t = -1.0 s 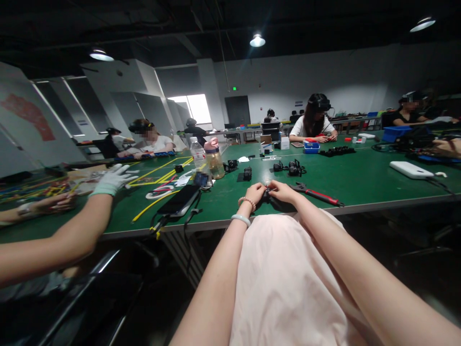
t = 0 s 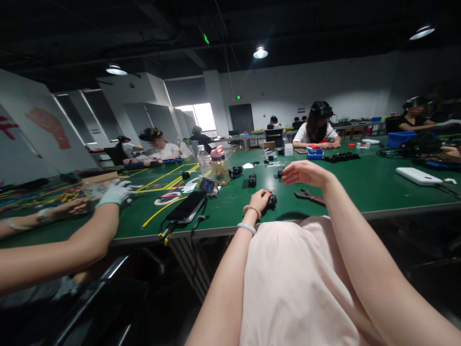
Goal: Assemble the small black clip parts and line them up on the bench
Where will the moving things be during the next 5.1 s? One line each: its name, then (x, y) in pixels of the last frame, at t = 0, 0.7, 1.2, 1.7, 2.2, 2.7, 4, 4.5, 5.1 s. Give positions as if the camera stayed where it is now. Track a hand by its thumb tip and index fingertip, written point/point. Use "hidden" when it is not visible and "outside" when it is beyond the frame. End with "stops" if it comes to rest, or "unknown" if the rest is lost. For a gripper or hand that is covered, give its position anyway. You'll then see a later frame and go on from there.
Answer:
left hand: (270, 193)/(270, 196) (271, 201)/(271, 193) (274, 201)/(272, 196) (274, 200)/(273, 197) (274, 200)/(273, 197) (275, 206)/(270, 189) (272, 201)/(271, 195) (272, 202)/(271, 197) (269, 215)/(262, 195)
right hand: (295, 170)/(292, 172) (277, 191)/(277, 190) (278, 201)/(275, 195) (277, 200)/(273, 195) (277, 202)/(273, 195) (276, 200)/(272, 193) (275, 200)/(272, 196) (276, 201)/(272, 196) (280, 200)/(277, 195)

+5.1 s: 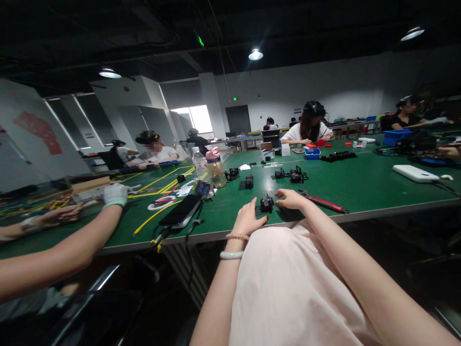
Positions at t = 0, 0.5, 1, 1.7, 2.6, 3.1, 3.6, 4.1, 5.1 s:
small black clip part: (267, 204) (262, 201) (254, 195) stops
small black clip part: (296, 177) (296, 177) (296, 177) (296, 177) (296, 177) (296, 177) (296, 177) (294, 176) (282, 188)
left hand: (266, 217)/(258, 197) (263, 221)/(260, 211) (251, 210)/(251, 203) (252, 214)/(250, 208) (241, 226)/(246, 214) (275, 193)/(276, 192) (278, 195)/(275, 189) (280, 198)/(277, 196) (273, 190)/(271, 187)
right hand: (277, 201)/(275, 197) (266, 216)/(265, 212) (254, 212)/(251, 210) (279, 225)/(285, 228) (259, 264)/(264, 265) (277, 193)/(278, 192) (298, 188)/(300, 184) (299, 185)/(299, 178) (290, 187)/(292, 185)

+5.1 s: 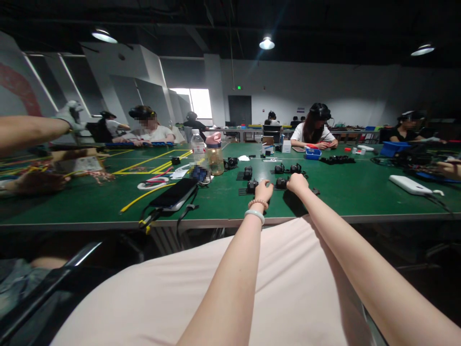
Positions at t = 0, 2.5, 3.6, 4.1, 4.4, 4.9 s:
small black clip part: (252, 186) (248, 183) (248, 178) stops
small black clip part: (282, 184) (272, 189) stops
left hand: (273, 184)/(271, 181) (271, 187)/(258, 190) (264, 184)/(255, 186) (262, 184)/(254, 185) stops
right hand: (290, 183)/(292, 182) (279, 189)/(283, 181) (291, 193)/(294, 184) (299, 194)/(302, 187) (306, 194)/(307, 189) (321, 184)/(321, 181)

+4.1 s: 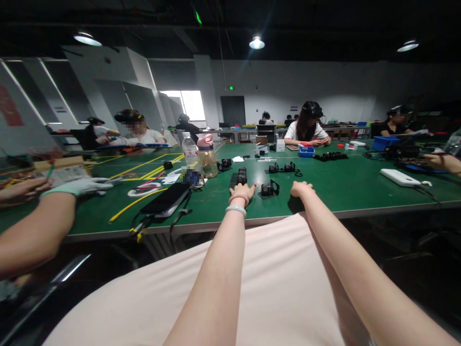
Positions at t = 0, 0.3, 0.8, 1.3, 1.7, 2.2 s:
right hand: (293, 193)/(296, 186) (300, 193)/(301, 188) (315, 182)/(315, 179) (292, 172)/(298, 170) (295, 174)/(299, 173) (291, 176)/(293, 177)

